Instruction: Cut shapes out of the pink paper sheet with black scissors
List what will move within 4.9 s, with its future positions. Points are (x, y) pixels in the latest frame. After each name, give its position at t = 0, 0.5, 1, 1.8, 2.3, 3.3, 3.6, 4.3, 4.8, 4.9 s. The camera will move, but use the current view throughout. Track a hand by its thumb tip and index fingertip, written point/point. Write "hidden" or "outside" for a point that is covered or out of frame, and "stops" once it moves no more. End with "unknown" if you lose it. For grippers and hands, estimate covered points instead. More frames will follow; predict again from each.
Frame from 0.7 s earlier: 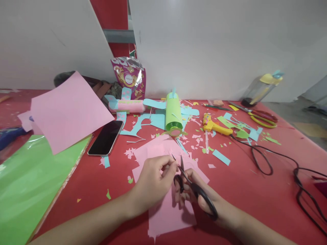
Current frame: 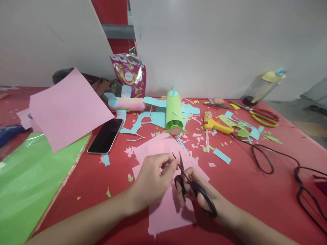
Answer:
black scissors: (189, 181) (187, 181) (188, 181) (186, 180) (192, 174) (200, 170) (198, 172) (188, 175) (188, 179) (189, 180)
small pink paper star cutout: (176, 161) (177, 161) (177, 160) (175, 160) (175, 161) (186, 178) (186, 180) (170, 151) (175, 158) (175, 159)
left hand: (176, 161)/(173, 174) (174, 160)/(173, 173) (176, 160)/(175, 174) (177, 160)/(175, 173) (176, 160)/(175, 171) (181, 179)/(182, 191) (182, 183)/(173, 192) (171, 150)/(170, 160) (177, 159)/(174, 171) (177, 159)/(174, 172)
right hand: (201, 197)/(189, 185) (200, 197)/(190, 187) (200, 196)/(190, 186) (196, 194)/(189, 185) (190, 184)/(192, 176) (187, 177)/(199, 171) (185, 183)/(198, 172) (196, 191)/(189, 177) (200, 200)/(188, 182) (201, 202)/(189, 183)

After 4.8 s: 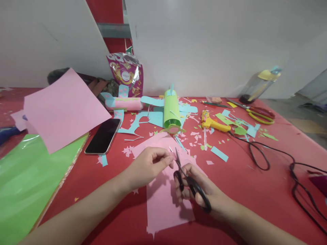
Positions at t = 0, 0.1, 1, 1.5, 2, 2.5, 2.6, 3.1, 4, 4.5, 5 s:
small pink paper star cutout: (172, 157) (173, 157) (174, 161) (172, 163) (171, 163) (173, 161) (174, 161) (176, 162) (177, 166) stops
left hand: (174, 157)/(172, 170) (174, 158)/(172, 170) (175, 162)/(171, 175) (174, 165)/(168, 177) (173, 164)/(168, 175) (175, 161)/(172, 175) (176, 161)/(174, 174) (177, 161)/(177, 175) (180, 165)/(178, 183) (179, 165)/(178, 182) (179, 165)/(179, 185)
right hand: (197, 197)/(186, 180) (198, 199)/(187, 181) (200, 207)/(186, 182) (198, 206)/(186, 186) (195, 199)/(186, 185) (195, 195)/(185, 183) (198, 195)/(185, 183) (197, 193)/(185, 182) (193, 192)/(185, 186) (192, 192)/(183, 188) (191, 193)/(183, 189)

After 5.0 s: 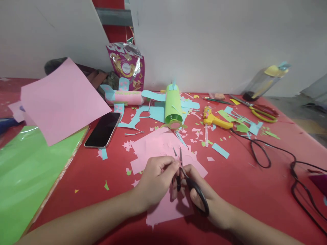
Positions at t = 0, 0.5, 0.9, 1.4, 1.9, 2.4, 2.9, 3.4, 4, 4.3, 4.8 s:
black scissors: (185, 177) (185, 178) (184, 177) (183, 176) (201, 164) (198, 166) (199, 165) (202, 162) stops
small pink paper star cutout: (178, 161) (178, 161) (178, 161) (178, 160) (185, 174) (184, 176) (186, 173) stops
left hand: (180, 161)/(180, 181) (180, 161)/(178, 179) (180, 160)/(177, 177) (178, 159)/(173, 176) (183, 180)/(175, 190) (180, 174)/(173, 183) (183, 172)/(180, 183) stops
right hand: (193, 188)/(184, 184) (190, 190)/(182, 185) (189, 189)/(185, 184) (185, 186)/(185, 181) (186, 173)/(198, 166) (184, 175)/(195, 167) (185, 171)/(199, 167) (188, 169)/(201, 164) (188, 170)/(201, 164) stops

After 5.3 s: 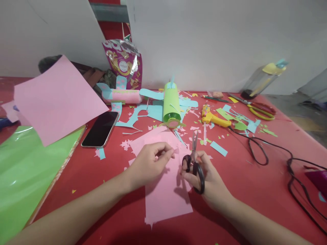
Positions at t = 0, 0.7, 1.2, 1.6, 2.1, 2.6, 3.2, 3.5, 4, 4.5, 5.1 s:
black scissors: (193, 163) (186, 172) (187, 173) (187, 173) (186, 173) (188, 173) (188, 173) (188, 173) (185, 174) stops
left hand: (173, 150)/(171, 160) (170, 152)/(169, 161) (171, 153)/(168, 164) (173, 152)/(170, 163) (172, 153)/(170, 163) (175, 153)/(173, 163) (176, 153)/(173, 164) (175, 153)/(172, 164) (172, 155)/(169, 165) (171, 155)/(168, 165) (172, 157)/(168, 168)
right hand: (184, 173)/(195, 164) (192, 188)/(187, 175) (195, 189)/(187, 177) (197, 188)/(186, 177) (198, 187)/(187, 177) (201, 187)/(186, 177) (201, 186)/(186, 176) (202, 188)/(186, 177) (197, 190)/(188, 178) (193, 189)/(187, 178) (194, 189)/(187, 179)

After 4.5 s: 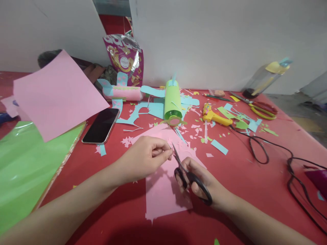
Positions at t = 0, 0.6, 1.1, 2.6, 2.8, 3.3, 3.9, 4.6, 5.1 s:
black scissors: (184, 172) (185, 172) (184, 171) (185, 173) (185, 174) (183, 174) (183, 174) (194, 160) (199, 157)
small pink paper star cutout: (172, 151) (173, 152) (173, 151) (177, 156) (177, 157) (177, 158) (177, 157) (179, 160) (184, 165)
left hand: (172, 152)/(169, 162) (173, 154)/(170, 165) (174, 152)/(173, 163) (179, 155)/(175, 169) (178, 156)/(175, 170) (178, 157)/(176, 171) (178, 156)/(176, 171) (177, 157)/(176, 168) (182, 164)/(181, 174)
right hand: (195, 186)/(188, 175) (196, 185)/(188, 176) (193, 184)/(187, 174) (191, 181)/(186, 176) (190, 182)/(185, 176) (189, 184)/(185, 177) (186, 183)/(185, 178) (189, 165)/(194, 163) (184, 164)/(199, 160)

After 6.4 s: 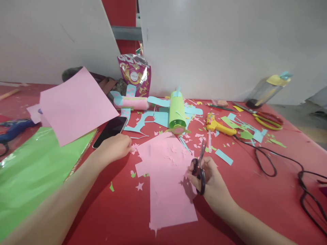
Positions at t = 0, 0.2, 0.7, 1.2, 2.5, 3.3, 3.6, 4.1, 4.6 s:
black scissors: (199, 167) (199, 167) (199, 167) (200, 165) (179, 143) (179, 142) (179, 143) (176, 146) (175, 147)
pink paper scrap: (159, 142) (159, 142) (159, 142) (166, 142) (170, 152) (173, 152) (173, 152) (172, 153) (170, 154)
left hand: (135, 147)/(124, 154) (134, 144)/(125, 151) (159, 155)/(157, 144) (162, 142)/(160, 150) (170, 152)/(171, 160) (173, 152)/(180, 155) (172, 153)/(181, 157) (174, 153)/(178, 156) (171, 151)/(177, 157)
right hand: (187, 172)/(200, 169) (187, 173)/(200, 169) (187, 173)/(200, 171) (187, 172)/(199, 168) (177, 152)/(183, 143) (176, 150)/(183, 144) (176, 150)/(183, 144) (175, 150)/(181, 147) (174, 155)/(179, 149)

